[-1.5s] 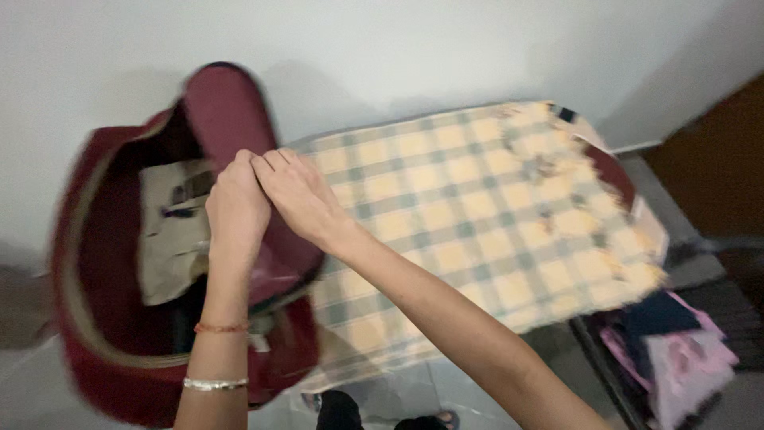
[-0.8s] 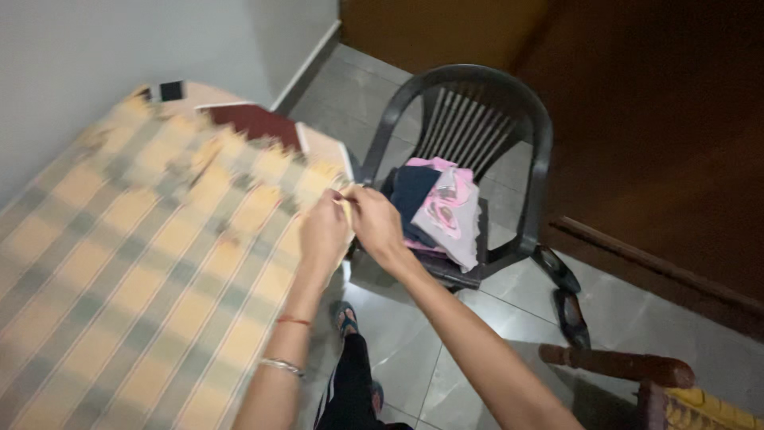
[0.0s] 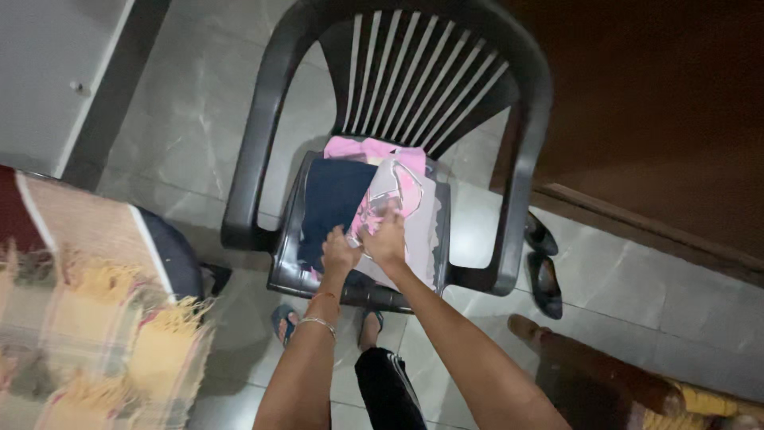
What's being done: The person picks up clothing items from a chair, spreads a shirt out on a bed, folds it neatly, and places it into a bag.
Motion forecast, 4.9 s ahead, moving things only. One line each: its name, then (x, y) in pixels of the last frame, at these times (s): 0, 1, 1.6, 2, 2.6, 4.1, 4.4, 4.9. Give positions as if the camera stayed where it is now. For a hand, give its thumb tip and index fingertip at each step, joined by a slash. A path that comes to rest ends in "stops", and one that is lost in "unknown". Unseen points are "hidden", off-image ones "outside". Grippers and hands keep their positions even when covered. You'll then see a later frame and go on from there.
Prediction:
lilac T-shirt with pink print: (398, 221) (364, 244) (328, 266) (322, 267) (311, 246) hidden hidden hidden
folded navy shorts: (334, 203) (334, 203) (299, 212) (275, 218) hidden hidden hidden hidden
left hand: (359, 248)/(343, 227) (306, 216)/(301, 178) (301, 233)/(279, 225) (296, 243)/(262, 218) (269, 229)/(266, 221) outside outside unknown
right hand: (363, 231)/(383, 212) (328, 260)/(338, 228) (342, 232)/(339, 195) (359, 247)/(354, 215) (343, 253)/(349, 256) outside unknown

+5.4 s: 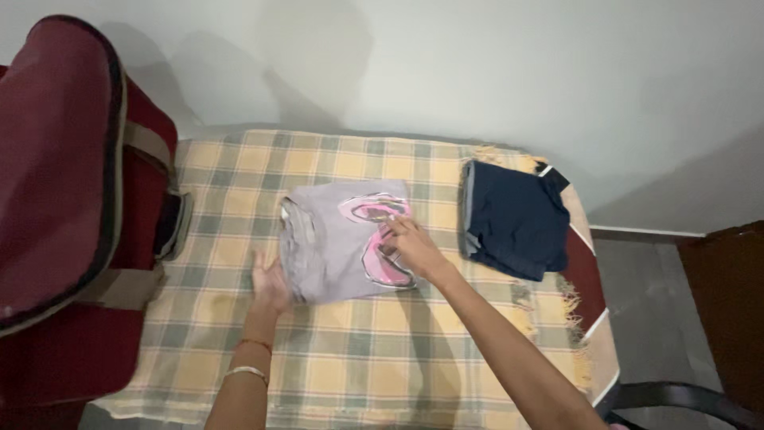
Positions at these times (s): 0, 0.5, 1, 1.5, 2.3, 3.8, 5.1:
lilac T-shirt with pink print: (349, 239) (362, 243) (358, 247) (358, 235) (354, 194) (339, 206) (334, 221)
left hand: (260, 249)/(295, 245) (306, 227)/(296, 211) (313, 200)/(310, 191) (318, 207)/(309, 167) (293, 173)/(320, 166) (291, 257)/(266, 229) (302, 325)/(299, 301)
right hand: (397, 249)/(385, 249) (291, 293)/(307, 272) (364, 274)/(380, 259) (403, 199)/(423, 181) (469, 138)/(435, 130) (375, 262)/(374, 225) (436, 289)/(427, 279)

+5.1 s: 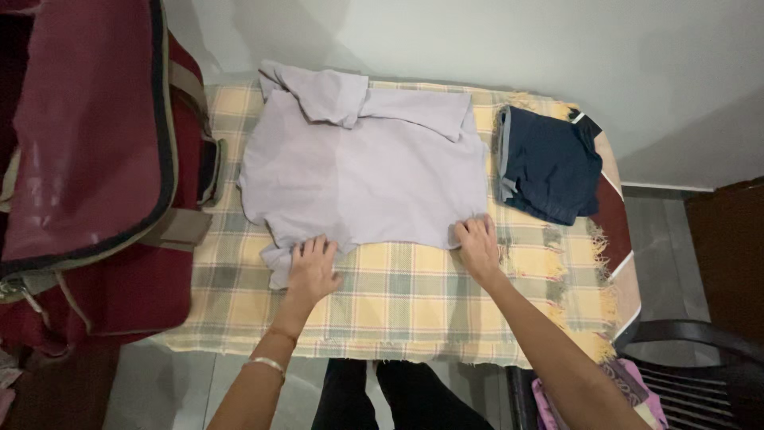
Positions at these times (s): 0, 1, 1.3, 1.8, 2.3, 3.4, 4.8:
lilac T-shirt with pink print: (364, 170) (365, 218) (362, 221) (370, 212) (375, 208) (379, 189) (370, 193)
left hand: (334, 272)/(331, 249) (311, 229)/(309, 227) (275, 201)/(255, 178) (267, 189)/(243, 188) (312, 136)/(318, 117) (283, 93)/(273, 90) (260, 156)/(233, 156)
right hand: (466, 239)/(457, 229) (479, 263)/(471, 258) (459, 226)/(453, 202) (451, 179)/(447, 155) (460, 163)/(452, 145) (493, 118)/(499, 128) (483, 164)/(501, 170)

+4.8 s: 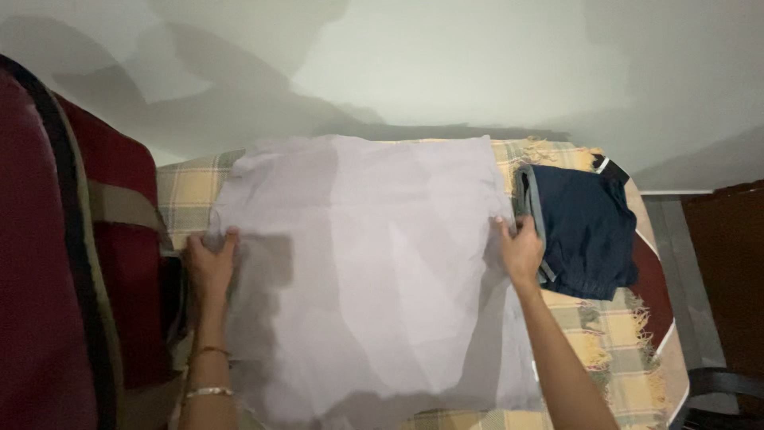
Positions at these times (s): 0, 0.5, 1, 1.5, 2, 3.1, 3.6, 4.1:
lilac T-shirt with pink print: (372, 277) (367, 272) (365, 269) (365, 260) (369, 262) (358, 276) (372, 288) (372, 288)
maroon duffel bag with flap: (72, 263) (72, 263) (72, 263) (72, 263) (72, 263) (72, 263) outside outside
left hand: (235, 231)/(202, 231) (241, 263)/(202, 255) (272, 336)/(252, 319) outside/(344, 415) (336, 417)/(340, 405) (214, 361)/(199, 372) (42, 429)/outside outside
right hand: (497, 220)/(517, 222) (491, 255)/(516, 254) (511, 309)/(524, 322) (521, 327)/(532, 331) (526, 345)/(544, 350) (489, 356)/(510, 319) (493, 340)/(524, 318) (479, 337)/(505, 313)

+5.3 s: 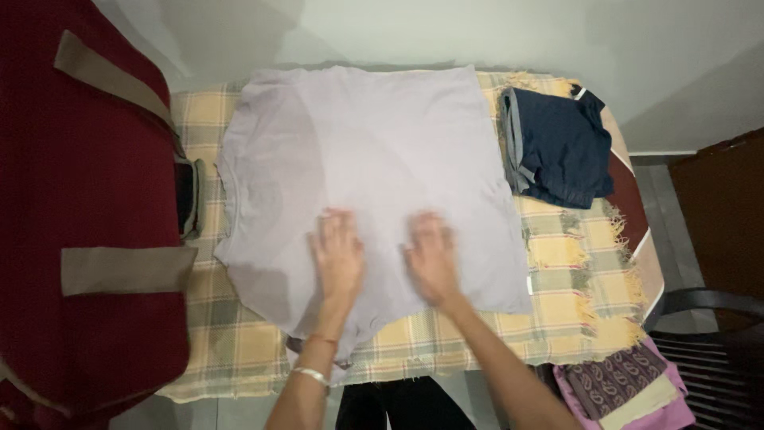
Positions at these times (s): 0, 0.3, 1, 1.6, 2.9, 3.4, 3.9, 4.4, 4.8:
left hand: (360, 241)/(346, 212) (339, 252)/(322, 219) (364, 213)/(353, 185) (329, 194)/(310, 169) (318, 124)/(302, 92) (350, 123)/(343, 91) (289, 110)/(276, 81) (341, 121)/(331, 95) (285, 114)/(264, 90)
right hand: (408, 249)/(417, 220) (393, 249)/(397, 217) (367, 214)/(367, 185) (424, 174)/(436, 150) (396, 126)/(404, 101) (359, 113)/(359, 91) (443, 97)/(457, 77) (367, 121)/(370, 97) (442, 98)/(460, 81)

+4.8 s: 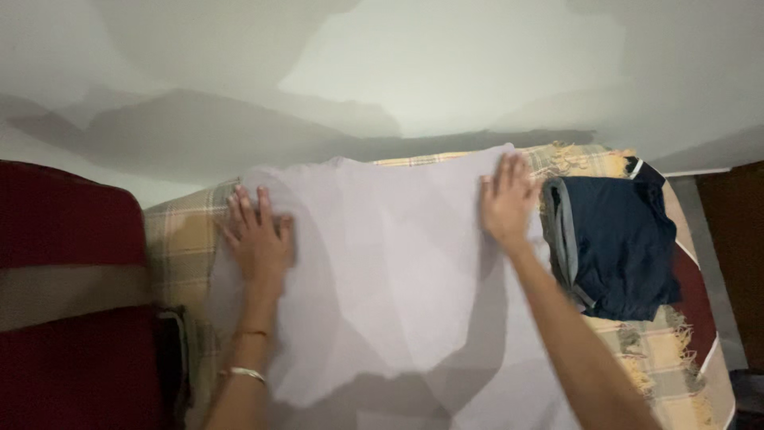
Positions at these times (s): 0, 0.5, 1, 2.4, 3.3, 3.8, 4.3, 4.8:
left hand: (287, 212)/(260, 186) (290, 280)/(261, 249) (335, 296)/(309, 269) (312, 417)/(276, 390) outside outside/(357, 424) outside outside/(303, 404)
right hand: (482, 181)/(503, 155) (436, 263)/(439, 228) (387, 292)/(392, 255) (519, 347)/(533, 310) (562, 418)/(582, 379) outside/(406, 424) (534, 418)/(559, 386) outside/(498, 385)

